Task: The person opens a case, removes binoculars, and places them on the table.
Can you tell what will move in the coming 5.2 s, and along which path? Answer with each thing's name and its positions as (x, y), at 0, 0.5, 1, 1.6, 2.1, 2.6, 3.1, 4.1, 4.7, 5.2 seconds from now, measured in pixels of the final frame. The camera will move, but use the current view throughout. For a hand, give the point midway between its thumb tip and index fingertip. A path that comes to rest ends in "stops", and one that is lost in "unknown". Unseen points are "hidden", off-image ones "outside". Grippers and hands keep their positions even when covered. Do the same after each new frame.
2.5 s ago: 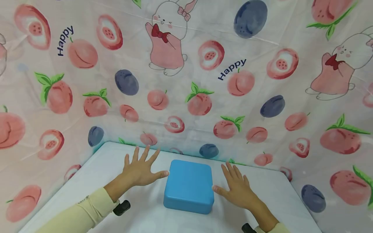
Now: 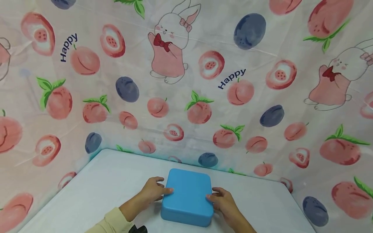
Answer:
blue square case lid: (188, 192) (188, 191) (188, 191) (188, 190) (188, 190) (189, 186) (181, 180) (155, 173) (145, 173) (139, 172)
left hand: (169, 184) (169, 188) (169, 187) (170, 185) (169, 186) (170, 180) (162, 172) (137, 166) (126, 165) (121, 164)
right hand: (210, 191) (210, 194) (211, 194) (211, 193) (210, 192) (210, 186) (203, 178) (181, 172) (173, 168) (168, 169)

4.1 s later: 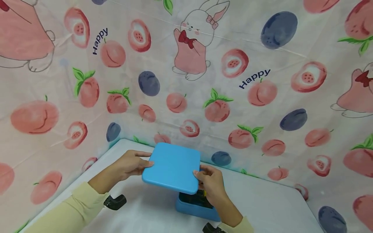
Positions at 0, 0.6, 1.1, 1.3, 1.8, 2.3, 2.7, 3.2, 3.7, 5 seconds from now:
blue square case lid: (173, 166) (163, 165) (158, 164) (156, 164) (151, 164) (146, 165) (143, 166) (141, 169) (138, 172) (137, 177)
left hand: (155, 158) (145, 156) (140, 155) (138, 154) (134, 155) (129, 156) (127, 157) (126, 160) (124, 163) (121, 169)
right hand: (196, 168) (189, 164) (185, 163) (182, 163) (178, 164) (173, 165) (170, 166) (167, 169) (164, 172) (161, 177)

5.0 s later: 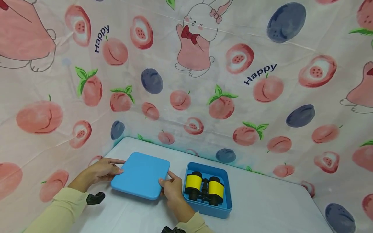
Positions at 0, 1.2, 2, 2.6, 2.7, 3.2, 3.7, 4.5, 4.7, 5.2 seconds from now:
left hand: (126, 167) (126, 169) (124, 166) (148, 165) (153, 166) (178, 169) (185, 176) (188, 182) stops
right hand: (165, 174) (165, 178) (165, 175) (179, 171) (184, 170) (209, 171) (216, 174) (207, 183) (204, 186) (202, 186)

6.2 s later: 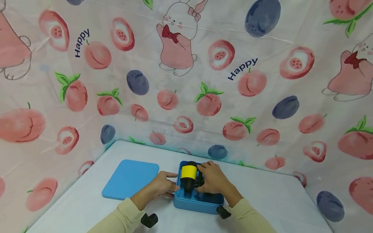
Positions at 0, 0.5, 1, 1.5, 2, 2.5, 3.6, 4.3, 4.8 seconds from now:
yellow and black binoculars: (199, 177) (202, 173) (210, 171) (218, 170) (227, 171) (235, 172) (250, 173) (254, 175) (255, 179)
right hand: (197, 176) (200, 172) (207, 170) (215, 169) (223, 170) (231, 171) (245, 173) (249, 175) (250, 179)

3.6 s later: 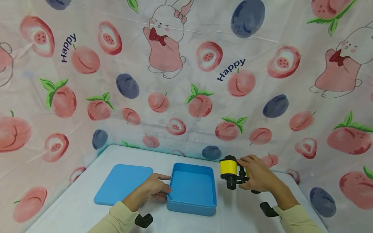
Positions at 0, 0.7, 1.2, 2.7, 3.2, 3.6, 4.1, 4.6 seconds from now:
yellow and black binoculars: (241, 173) (245, 175) (246, 179) (246, 190) stops
right hand: (237, 172) (242, 175) (243, 178) (243, 190) (242, 190) (242, 191) stops

